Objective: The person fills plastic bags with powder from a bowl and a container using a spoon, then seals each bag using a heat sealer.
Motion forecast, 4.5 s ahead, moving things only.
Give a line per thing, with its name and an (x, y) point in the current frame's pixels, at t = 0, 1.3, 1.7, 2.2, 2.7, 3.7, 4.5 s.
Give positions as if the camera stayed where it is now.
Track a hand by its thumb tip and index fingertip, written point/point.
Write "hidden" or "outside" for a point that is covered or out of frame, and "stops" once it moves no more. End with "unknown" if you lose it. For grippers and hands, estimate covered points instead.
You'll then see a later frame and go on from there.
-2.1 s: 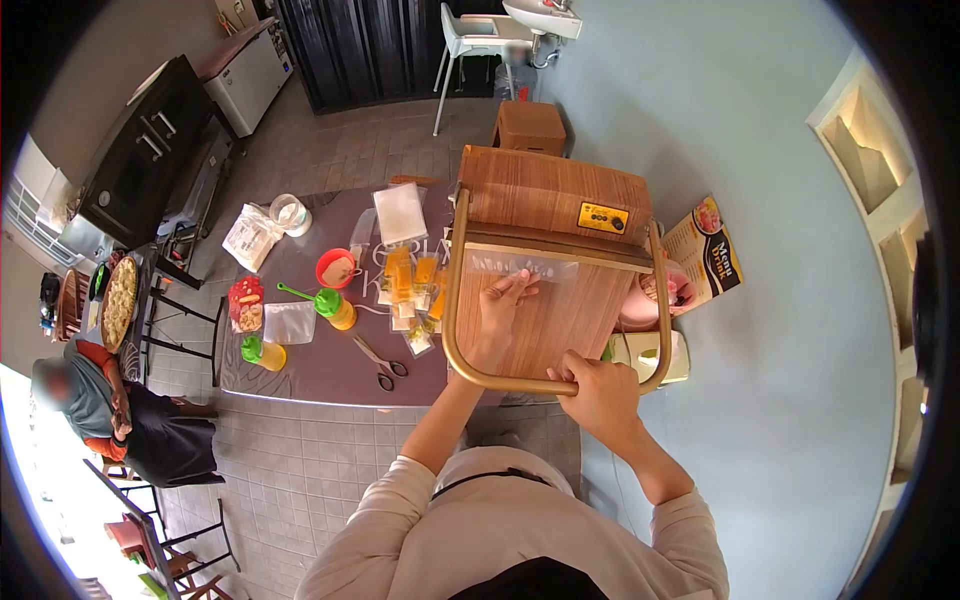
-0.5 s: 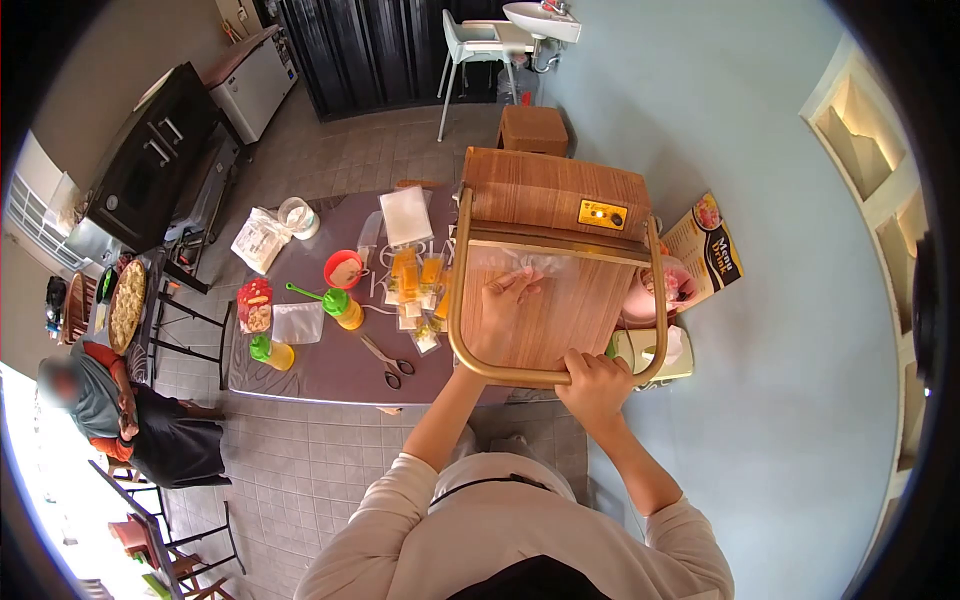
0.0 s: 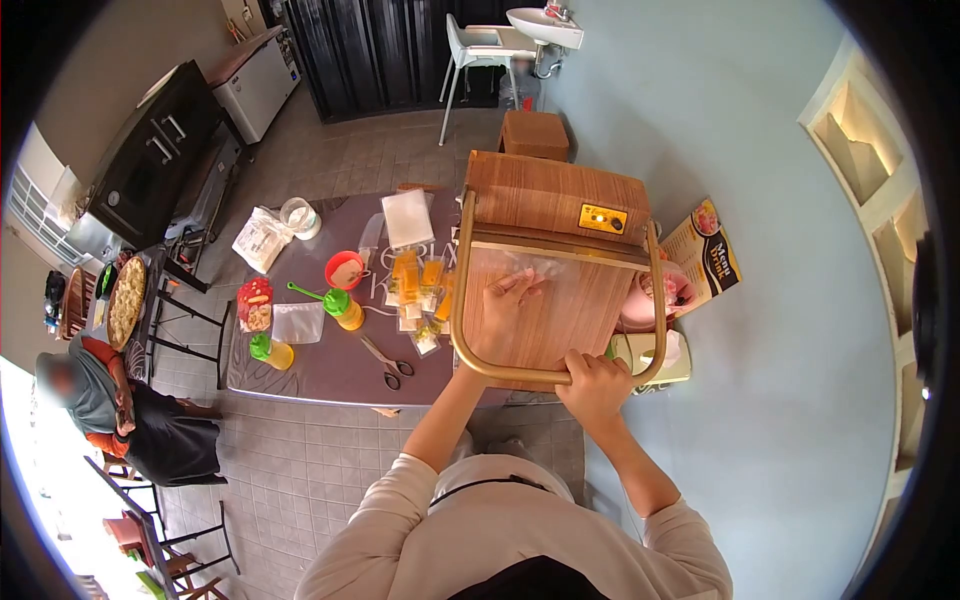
gold heat sealer handle: (549, 376) (588, 235) (589, 239) (587, 246) (587, 250) (583, 245) (580, 279)
narrow clear plastic bag: (525, 265) (539, 261) (539, 262) (538, 264) (540, 270) (583, 287) (539, 320)
left hand: (531, 274)/(536, 275) (533, 264)/(536, 268) (497, 254)/(510, 262) (495, 259)/(495, 269) (514, 287)/(516, 297) (572, 324)/(576, 308) (481, 308)/(494, 318)
right hand: (570, 363)/(575, 373) (628, 223)/(651, 240) (631, 230)/(648, 241) (631, 243)/(642, 248) (622, 241)/(648, 258) (626, 234)/(648, 251) (616, 262)/(641, 279)

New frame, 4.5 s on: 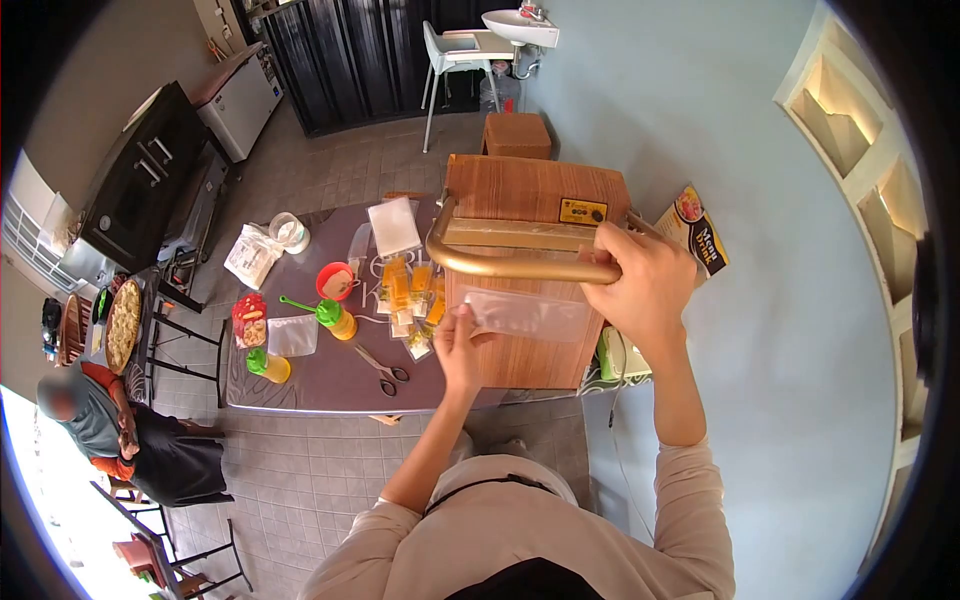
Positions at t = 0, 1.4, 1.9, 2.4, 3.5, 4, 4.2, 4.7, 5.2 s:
gold heat sealer handle: (558, 270) (537, 365) stops
narrow clear plastic bag: (523, 315) (364, 393) (376, 398) (378, 397) (381, 434) (282, 417) (266, 408) (256, 368) (262, 328)
left hand: (466, 307)/(479, 316) (314, 397)/(324, 408) (320, 403)/(337, 407) (338, 399)/(340, 392) (351, 444)/(335, 415) (293, 410)/(298, 405) (273, 397)/(281, 394) (271, 356)/(273, 352) (275, 327)/(275, 316)
right hand: (591, 250)/(616, 265) (407, 387)/(401, 368) (422, 387)/(419, 383) (413, 398)/(412, 394) (402, 416)/(411, 417) (281, 393)/(289, 387) (270, 377)/(279, 374) (254, 349)/(257, 336) (268, 308)/(276, 303)

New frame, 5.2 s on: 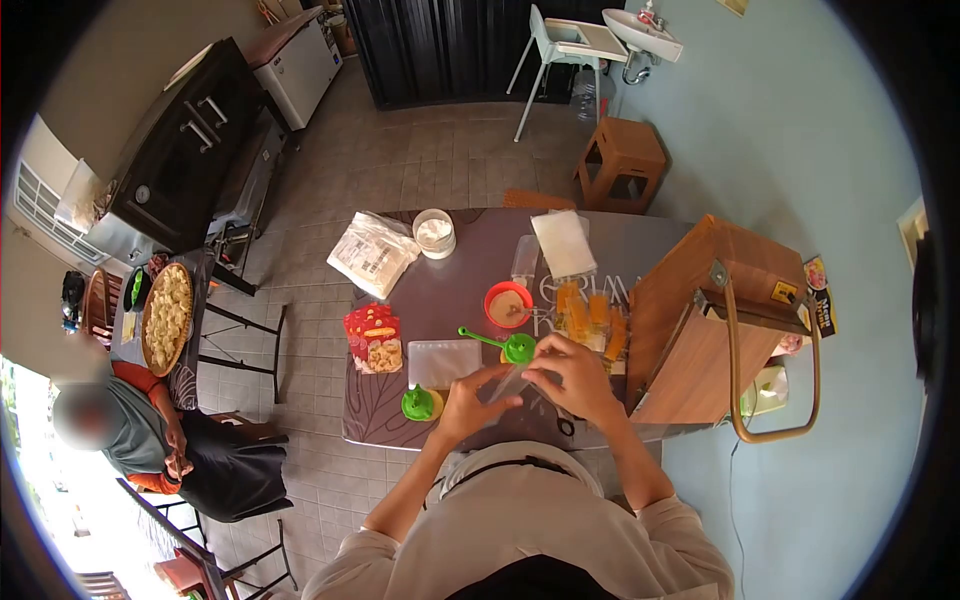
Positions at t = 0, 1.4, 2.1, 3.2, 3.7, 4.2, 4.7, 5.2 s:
narrow clear plastic bag: (501, 397) (499, 382) (486, 370) stops
left hand: (515, 393)/(507, 376) (514, 363)/(520, 363) (493, 355)/(493, 354) (487, 358)/(485, 356) stops
right hand: (529, 378)/(537, 370) (515, 351)/(521, 344) (529, 303)/(532, 298) (540, 313)/(550, 317) stops

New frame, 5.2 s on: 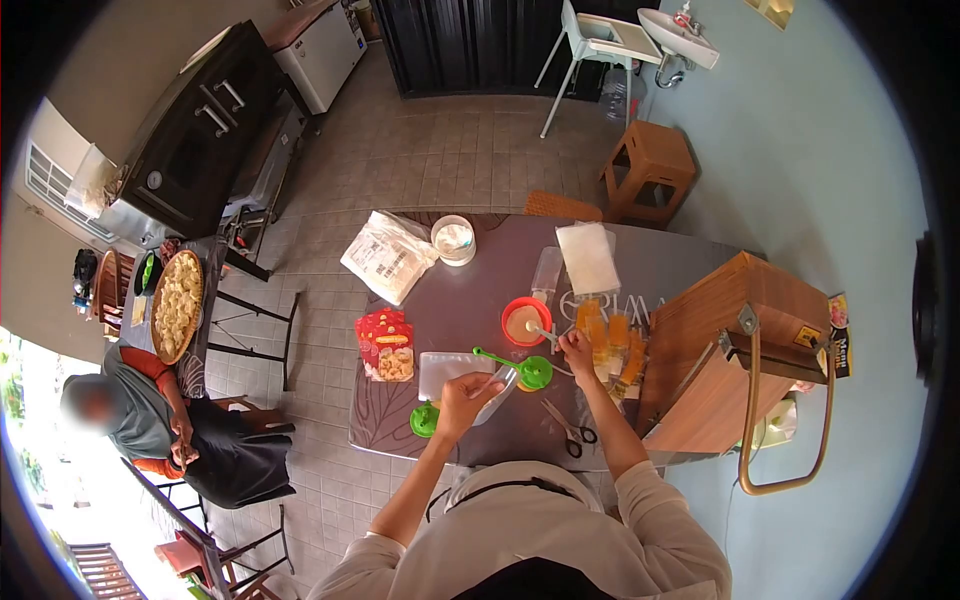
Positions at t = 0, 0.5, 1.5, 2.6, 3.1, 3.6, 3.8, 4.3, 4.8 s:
narrow clear plastic bag: (495, 394) (482, 334) (498, 313) (501, 315) stops
small metal spoon: (546, 333) (548, 319) (554, 298) (556, 302) (554, 300) (553, 302) (551, 302) (546, 302) (539, 303)
left hand: (498, 386)/(497, 382) (494, 327)/(484, 321) (513, 308)/(508, 302) (514, 313)/(510, 304) (519, 311)/(512, 303) (518, 314)/(510, 306) (519, 314)/(512, 306) (520, 305)/(519, 302) (522, 304)/(523, 298)
right hand: (560, 336)/(570, 342) (564, 321)/(575, 327) (575, 297)/(590, 305) (577, 296)/(592, 299) (573, 293)/(587, 293) (571, 295)/(585, 295) (570, 295)/(583, 295) (564, 295)/(571, 293) (563, 312)/(550, 301)

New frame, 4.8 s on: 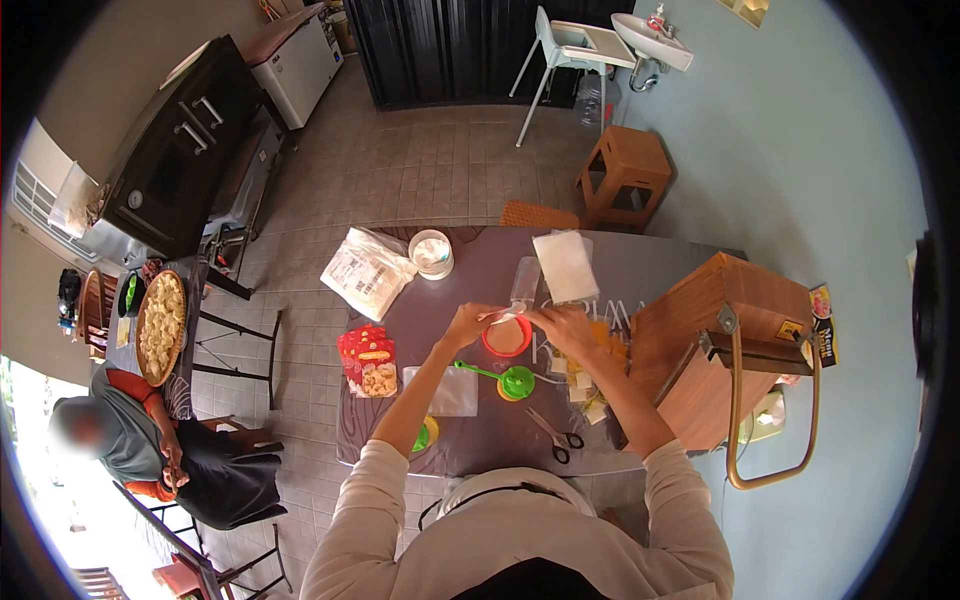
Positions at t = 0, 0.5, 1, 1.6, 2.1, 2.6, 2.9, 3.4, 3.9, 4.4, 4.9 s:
narrow clear plastic bag: (487, 322) (488, 320) (478, 308) (504, 303) (519, 306) (517, 307) (517, 304) (520, 291) (528, 291) (525, 282) (479, 305)
small metal spoon: (518, 313) (518, 313) (533, 336) (523, 346) stops
left hand: (501, 315)/(502, 309) (501, 315)/(503, 307) (477, 305)/(479, 300) (496, 295)/(504, 288) (513, 304)/(519, 297) (518, 311)/(518, 301) (516, 317)/(516, 309) (511, 315)/(514, 308) (501, 319)/(501, 298) (501, 325)/(501, 318) (476, 306)/(478, 300)
right hand: (542, 322)/(529, 312) (542, 319)/(533, 309) (545, 330)/(549, 324) (519, 303)/(521, 293) (536, 304)/(538, 300) (531, 311)/(535, 305) (531, 305)/(536, 299) (528, 306)/(527, 301) (524, 305)/(520, 299) (522, 295)/(516, 291) (480, 318)/(484, 309)

